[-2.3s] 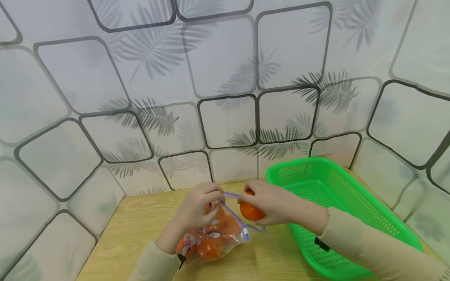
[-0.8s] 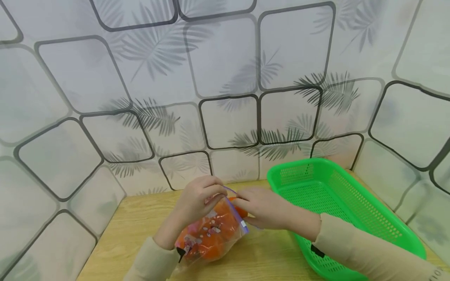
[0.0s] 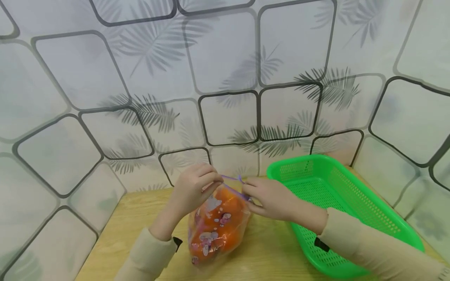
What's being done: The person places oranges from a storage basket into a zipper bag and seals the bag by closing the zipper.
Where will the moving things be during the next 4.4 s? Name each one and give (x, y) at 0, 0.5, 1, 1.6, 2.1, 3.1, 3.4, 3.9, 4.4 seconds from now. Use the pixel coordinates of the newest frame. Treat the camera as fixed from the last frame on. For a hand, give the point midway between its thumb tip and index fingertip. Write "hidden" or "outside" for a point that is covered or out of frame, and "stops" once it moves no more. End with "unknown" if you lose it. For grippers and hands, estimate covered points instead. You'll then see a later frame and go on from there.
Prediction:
clear printed zipper bag with purple zip: (219, 221) (228, 216) (238, 213) (240, 214) (241, 211) (238, 211) stops
orange: (231, 200) (237, 191) (241, 186) (240, 189) (237, 187) (230, 191) stops
left hand: (222, 182) (216, 181) (206, 184) (206, 182) (204, 184) (191, 187) stops
right hand: (246, 201) (252, 187) (256, 184) (259, 189) (262, 183) (272, 174) stops

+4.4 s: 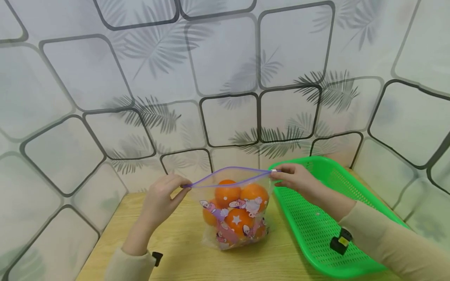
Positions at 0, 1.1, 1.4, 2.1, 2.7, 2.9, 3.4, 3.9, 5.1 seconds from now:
clear printed zipper bag with purple zip: (236, 209) (237, 212) (237, 212) (238, 215) (240, 215) (242, 216) (242, 216) (243, 212) (243, 216)
left hand: (191, 187) (194, 189) (201, 181) (246, 176) (268, 172) (271, 172) (270, 177) (267, 177) (258, 180)

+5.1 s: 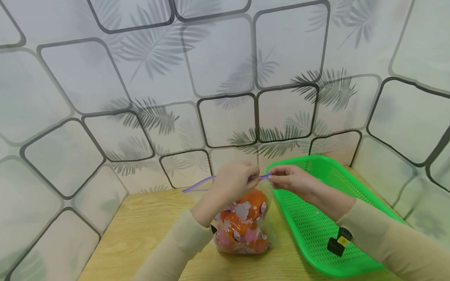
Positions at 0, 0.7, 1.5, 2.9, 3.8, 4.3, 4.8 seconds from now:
left hand: (256, 180) (243, 185) (242, 187) (224, 194) (207, 197) (197, 196) (191, 199)
right hand: (266, 178) (265, 181) (263, 184) (267, 184) (273, 182) stops

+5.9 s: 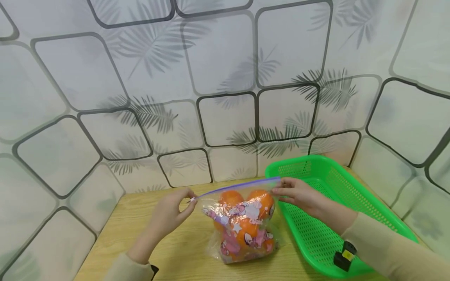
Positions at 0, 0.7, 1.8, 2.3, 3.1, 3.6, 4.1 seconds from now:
orange: (231, 202) (228, 202) (226, 196) (225, 193) hidden hidden hidden
left hand: (196, 200) (199, 199) (217, 200) (226, 206) (232, 200) (235, 203) unknown
right hand: (273, 190) (266, 192) (265, 181) (250, 201) (245, 211) (248, 216) unknown

